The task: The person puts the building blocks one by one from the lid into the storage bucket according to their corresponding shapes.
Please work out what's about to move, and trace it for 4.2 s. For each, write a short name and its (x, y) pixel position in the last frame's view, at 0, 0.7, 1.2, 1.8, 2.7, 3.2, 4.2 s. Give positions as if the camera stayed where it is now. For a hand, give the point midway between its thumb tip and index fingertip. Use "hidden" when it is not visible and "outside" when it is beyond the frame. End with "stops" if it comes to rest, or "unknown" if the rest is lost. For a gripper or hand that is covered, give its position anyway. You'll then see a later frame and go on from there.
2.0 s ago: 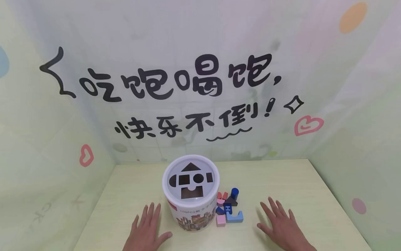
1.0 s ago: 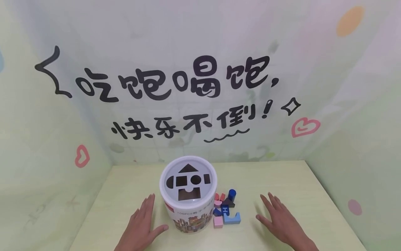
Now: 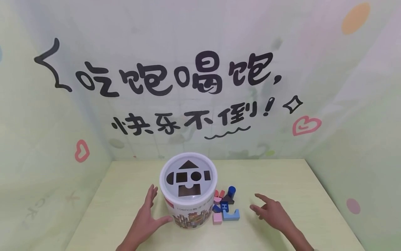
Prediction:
light blue arch block: (231, 216) (231, 216) (231, 216) (231, 216) (231, 215) (232, 212) (227, 204)
left hand: (157, 199) (162, 197) (165, 197) (167, 196) (169, 195) unknown
right hand: (247, 200) (238, 205) (234, 210) (229, 212) (228, 214) (229, 211) (225, 202)

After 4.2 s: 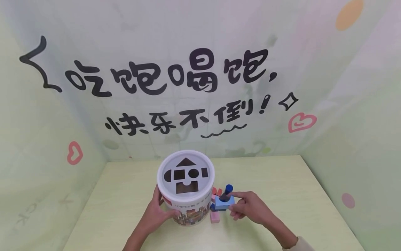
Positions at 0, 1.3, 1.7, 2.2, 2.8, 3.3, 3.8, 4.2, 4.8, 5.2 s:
light blue arch block: (224, 204) (215, 204) (210, 201) (205, 194) (197, 188) (191, 188) (188, 187) stops
right hand: (222, 201) (214, 202) (208, 199) (203, 192) (195, 187) (189, 187) (186, 186) (184, 183) stops

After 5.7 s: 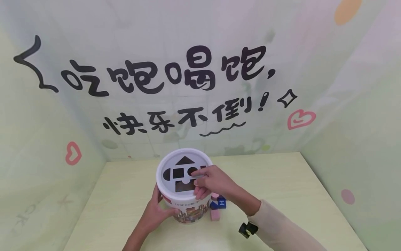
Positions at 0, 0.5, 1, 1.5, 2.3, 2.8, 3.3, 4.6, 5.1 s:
dark blue cylinder block: hidden (228, 189) (228, 189) (228, 189) (228, 189) (228, 187) (228, 187) (226, 185) (223, 183)
right hand: (187, 179) (199, 172) (210, 168) (217, 172) (222, 182) (221, 187) (221, 188) (219, 185) (215, 184)

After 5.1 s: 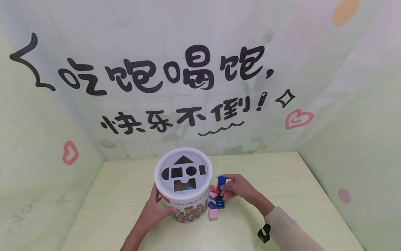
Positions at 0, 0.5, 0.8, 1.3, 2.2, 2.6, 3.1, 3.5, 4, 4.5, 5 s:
dark blue cylinder block: (221, 183) (219, 182) (218, 181) (217, 181) (218, 177) (218, 173) (216, 171) (212, 170) (206, 168) (201, 170) (196, 169)
right hand: (214, 183) (211, 183) (209, 182) (208, 182) (208, 177) (209, 173) (207, 171) (204, 171) (199, 168) (193, 169) (188, 170)

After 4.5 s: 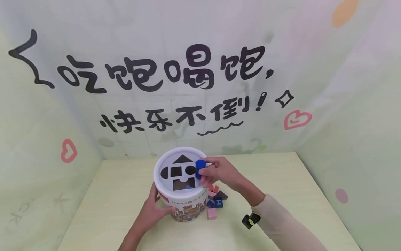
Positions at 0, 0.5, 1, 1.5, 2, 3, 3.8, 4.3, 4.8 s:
dark blue cylinder block: (200, 169) (196, 168) (191, 166) (191, 165) hidden hidden hidden hidden hidden
right hand: (192, 168) (188, 169) (183, 167) (182, 164) (187, 162) (209, 163) (214, 179) (215, 187) (216, 192)

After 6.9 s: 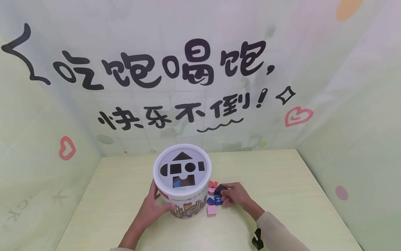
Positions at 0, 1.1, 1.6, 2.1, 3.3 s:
dark brown triangular block: (221, 190) (219, 178) (217, 175) (218, 173) (220, 166)
right hand: (215, 189) (213, 179) (210, 175) (211, 173) (213, 166)

